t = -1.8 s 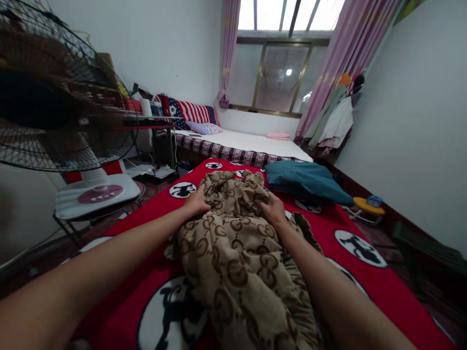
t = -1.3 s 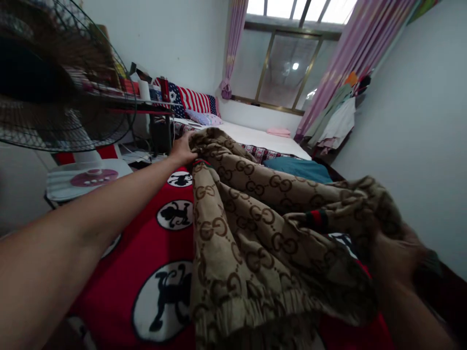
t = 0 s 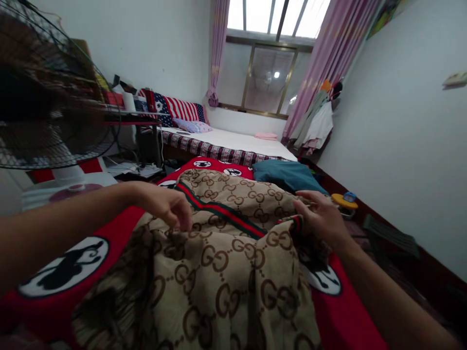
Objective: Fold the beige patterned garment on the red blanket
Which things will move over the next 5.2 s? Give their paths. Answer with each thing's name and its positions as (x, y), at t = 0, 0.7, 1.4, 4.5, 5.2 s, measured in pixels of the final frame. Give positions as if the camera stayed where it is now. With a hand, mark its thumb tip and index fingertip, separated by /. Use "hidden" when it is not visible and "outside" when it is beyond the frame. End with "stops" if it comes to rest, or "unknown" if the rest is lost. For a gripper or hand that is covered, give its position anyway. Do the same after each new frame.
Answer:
beige patterned garment with red-green stripe: (226, 248) (237, 242) (232, 208) (251, 230) (239, 228)
left hand: (178, 230)/(187, 234) (219, 203)/(219, 179) (213, 141)/(208, 123) (234, 208)/(232, 197) (234, 207)/(231, 198)

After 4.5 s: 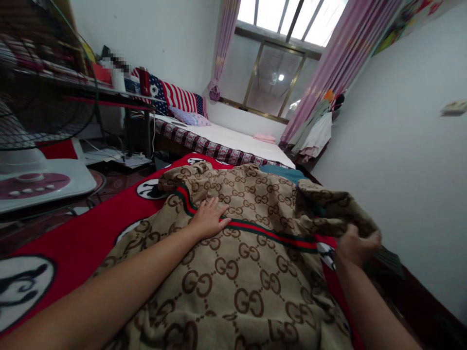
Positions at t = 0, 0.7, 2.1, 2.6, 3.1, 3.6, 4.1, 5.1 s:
beige patterned garment with red-green stripe: (247, 248) (234, 244) (222, 237) (221, 240) (221, 238) (222, 238) (230, 245) (241, 246)
left hand: (230, 219)/(228, 206) (229, 219)/(227, 206) (198, 181)/(195, 179) unknown

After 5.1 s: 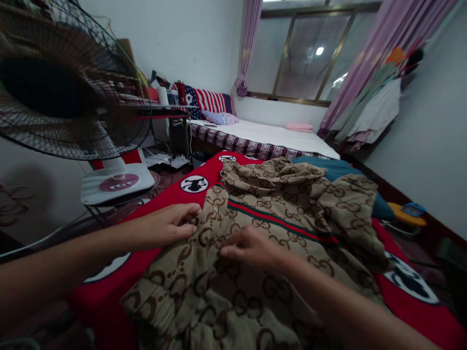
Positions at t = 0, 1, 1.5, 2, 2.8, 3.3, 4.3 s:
beige patterned garment with red-green stripe: (270, 238) (287, 232) (286, 233) (288, 230) (279, 228) (281, 250) (291, 245)
right hand: (225, 252)/(220, 247) (296, 165)/(301, 165) (292, 197)/(289, 197) (272, 173)/(275, 166) (258, 173)/(258, 167) (265, 193)/(260, 188) (245, 320)/(232, 319)

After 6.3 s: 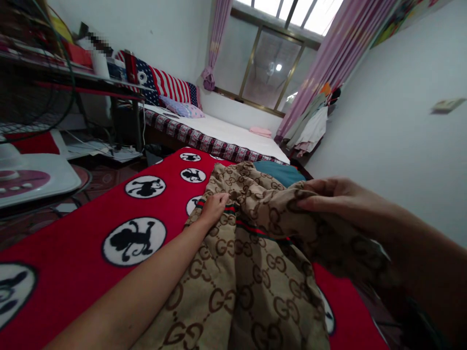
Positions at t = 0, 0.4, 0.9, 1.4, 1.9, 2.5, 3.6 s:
beige patterned garment with red-green stripe: (252, 251) (251, 243) (250, 237) (253, 233) (240, 239) (240, 240) (254, 251)
left hand: (228, 196)/(232, 198) (208, 178)/(218, 186) (225, 165)/(224, 176) unknown
right hand: (297, 203)/(300, 203) (191, 305)/(187, 265) (195, 313)/(174, 281) (213, 300)/(212, 302) (248, 222)/(237, 220) (235, 249)/(249, 259) outside/(198, 334)

